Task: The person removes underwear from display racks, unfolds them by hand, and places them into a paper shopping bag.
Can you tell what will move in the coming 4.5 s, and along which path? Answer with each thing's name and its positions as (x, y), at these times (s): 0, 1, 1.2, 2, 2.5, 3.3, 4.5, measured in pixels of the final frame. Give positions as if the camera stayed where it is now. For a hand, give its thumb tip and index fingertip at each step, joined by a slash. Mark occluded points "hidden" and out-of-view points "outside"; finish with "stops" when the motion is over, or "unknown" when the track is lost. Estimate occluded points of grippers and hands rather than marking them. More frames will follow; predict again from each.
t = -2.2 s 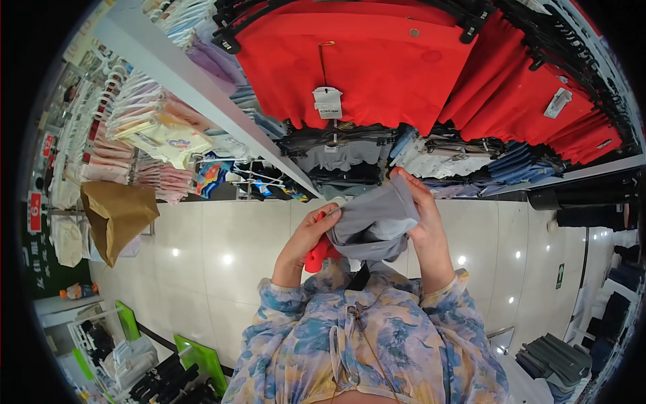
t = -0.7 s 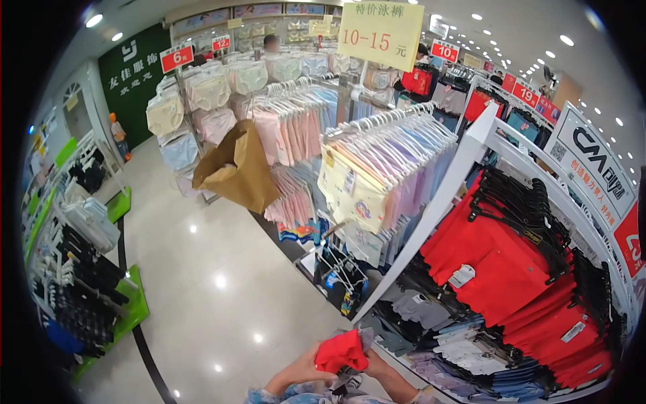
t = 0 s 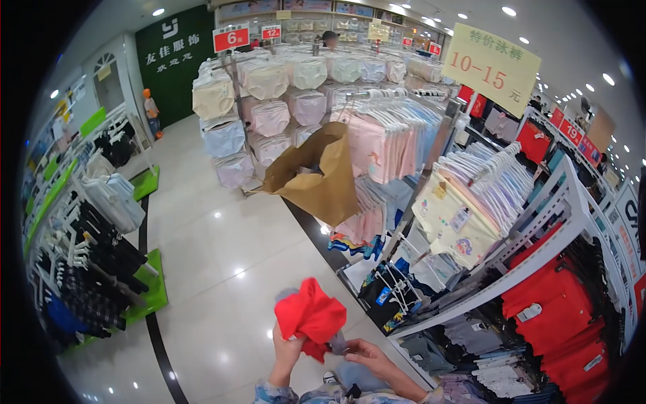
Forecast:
gray underwear: (336, 341) (332, 147) (310, 185) hidden hidden hidden hidden
red underwear: (310, 316) (326, 167) (314, 163) (323, 175) (323, 175) (323, 175) hidden
left hand: (311, 329)/(298, 309) (317, 168)/(315, 156) (313, 177)/(307, 167) (308, 206)/(312, 197) (302, 246)/(308, 244) (304, 312)/(314, 313) outside
right hand: (349, 355)/(344, 344) (327, 277)/(320, 275) (324, 273)/(318, 271) (308, 268)/(306, 265) (286, 252)/(287, 246) (296, 305)/(302, 299) outside

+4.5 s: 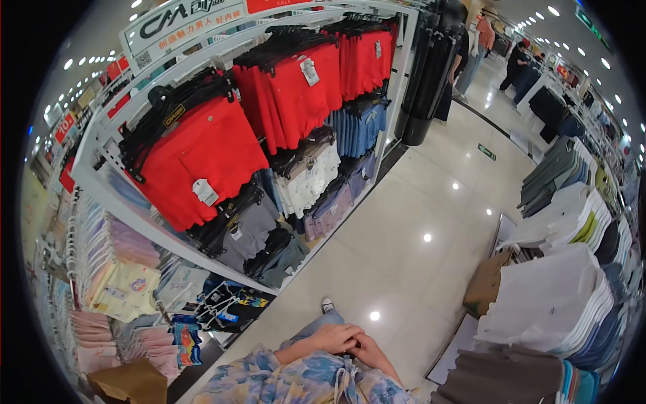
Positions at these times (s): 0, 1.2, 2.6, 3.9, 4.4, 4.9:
left hand: (354, 342)/(360, 334) (368, 249)/(365, 243) (409, 228)/(407, 224) (293, 176)/(286, 176) (298, 177)/(290, 180) (299, 181)/(288, 183)
right hand: (345, 347)/(344, 339) (370, 257)/(363, 254) (411, 235)/(408, 232) (380, 190)/(373, 191) (378, 189)/(371, 189) (321, 166)/(317, 165)

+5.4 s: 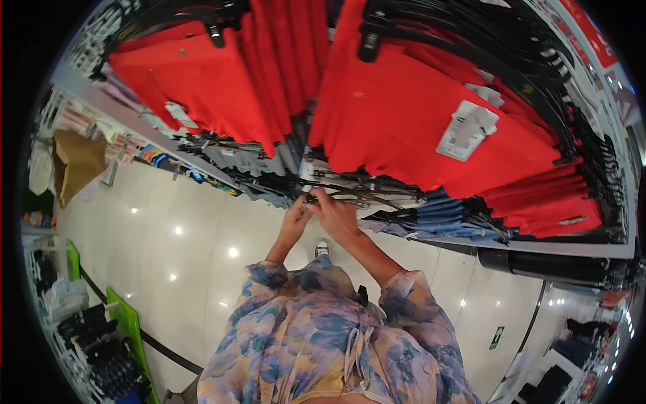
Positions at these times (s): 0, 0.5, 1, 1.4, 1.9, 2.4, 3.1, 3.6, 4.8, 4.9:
white patterned underwear with tan waistband: (365, 205) (370, 209) (369, 206) (377, 211) (365, 221) (368, 229) (361, 243) (384, 251) (419, 298) (414, 299)
dark clip hanger: (358, 198) (367, 202) (366, 196) (379, 200) (364, 199) (366, 201) (363, 197) (377, 196) stops
left hand: (313, 210)/(313, 196) (319, 222)/(324, 215) (347, 216)/(347, 199) (371, 216)/(366, 203) (368, 220)/(369, 207) (368, 223)/(370, 219) (368, 240)/(361, 236) (389, 261)/(387, 253) (433, 290)/(446, 278) (439, 294)/(454, 284)
right hand: (311, 204)/(318, 195) (315, 210)/(317, 204) (334, 222)/(330, 195) (399, 202)/(401, 192) (382, 211)/(379, 205) (377, 225)/(378, 215) (382, 221)/(385, 212) (402, 239)/(386, 235) (478, 297)/(459, 280) (449, 306)/(437, 296)

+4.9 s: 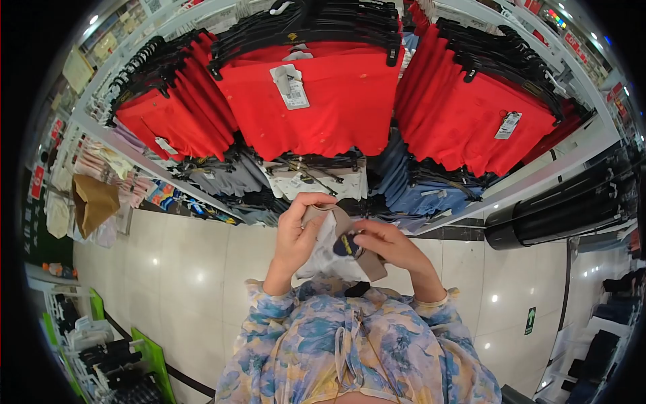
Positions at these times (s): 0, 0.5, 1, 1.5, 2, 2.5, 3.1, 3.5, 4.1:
white patterned underwear with tan waistband: (337, 245) (330, 233) (337, 221) (346, 218) (346, 225) (341, 226) (352, 216) (357, 209) (337, 212)
left hand: (320, 214)/(327, 198) (322, 215)/(328, 202) (337, 211)/(342, 198) (358, 217)/(343, 189) (358, 220)/(351, 200) (348, 219)/(342, 200) (335, 206)/(320, 191) (350, 220)/(348, 212) (306, 194)/(321, 185)
right hand: (361, 238)/(352, 235) (341, 240)/(340, 236) (343, 232)/(347, 223) (350, 224)/(354, 214) (351, 229)/(358, 226) (349, 235)/(356, 233) (373, 202)/(370, 207) (375, 198)/(374, 199) (352, 232)/(357, 227)

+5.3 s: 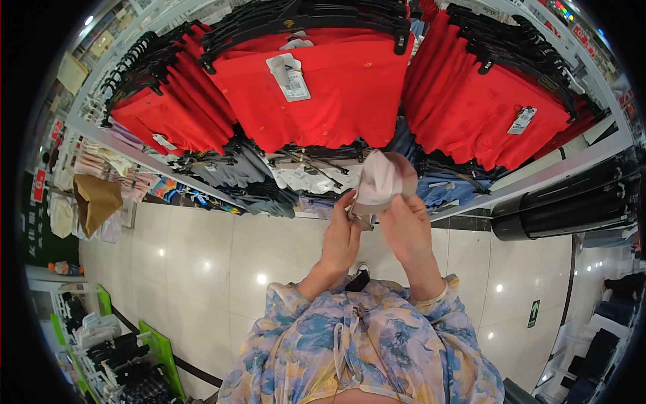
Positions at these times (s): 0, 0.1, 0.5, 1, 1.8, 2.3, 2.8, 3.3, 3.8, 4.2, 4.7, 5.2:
white patterned underwear with tan waistband: (383, 185) (386, 186) (376, 208) (347, 215) (349, 241) (349, 243) (345, 246) (330, 230) (325, 243) (314, 256) (296, 216) (307, 218)
left hand: (359, 220)/(347, 194) (354, 220)/(350, 201) (350, 218)/(353, 222) (343, 211)/(350, 211) (331, 207)/(345, 197) (306, 208)/(335, 204) (307, 247)/(332, 217) (327, 221)/(333, 202) (328, 233)/(335, 219) (318, 239)/(328, 224) (256, 217)/(270, 198) (276, 219)/(302, 207)
right hand: (397, 197)/(387, 178) (406, 189)/(396, 178) (403, 180)/(398, 167) (351, 225)/(358, 185) (357, 237)/(351, 206) (386, 207)/(382, 191) (378, 204)/(377, 191) (318, 295)/(306, 287) (323, 237)/(312, 214) (314, 246)/(303, 232) (314, 248)/(315, 243) (313, 233)/(320, 207)

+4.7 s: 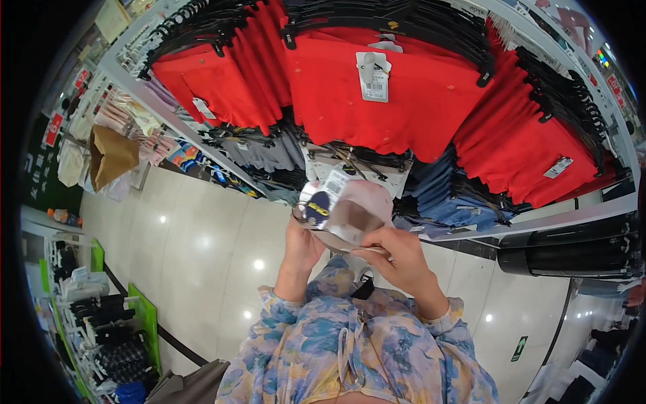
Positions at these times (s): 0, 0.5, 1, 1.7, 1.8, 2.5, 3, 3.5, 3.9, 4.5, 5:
white patterned underwear with tan waistband: (349, 215) (357, 218) (346, 257) (343, 220) (344, 216) (390, 240) (368, 197) (347, 206) (374, 210) (384, 221) (390, 215)
left hand: (304, 207)/(320, 191) (322, 213)/(350, 206) (342, 240)/(353, 235) (313, 188)/(324, 185) (313, 184)/(324, 183) (364, 230)/(372, 227) (301, 195)/(340, 182) (332, 191)/(351, 181) (351, 197)/(355, 176) (375, 214)/(372, 202) (369, 213)/(371, 202)
right hand: (364, 250)/(367, 245) (363, 235)/(375, 211) (351, 269)/(348, 234) (364, 247)/(367, 224) (359, 255)/(358, 240) (413, 213)/(418, 201) (453, 176)/(453, 172) (364, 243)/(364, 209) (380, 206)/(373, 208) (404, 193)/(388, 199) (417, 191)/(399, 194)

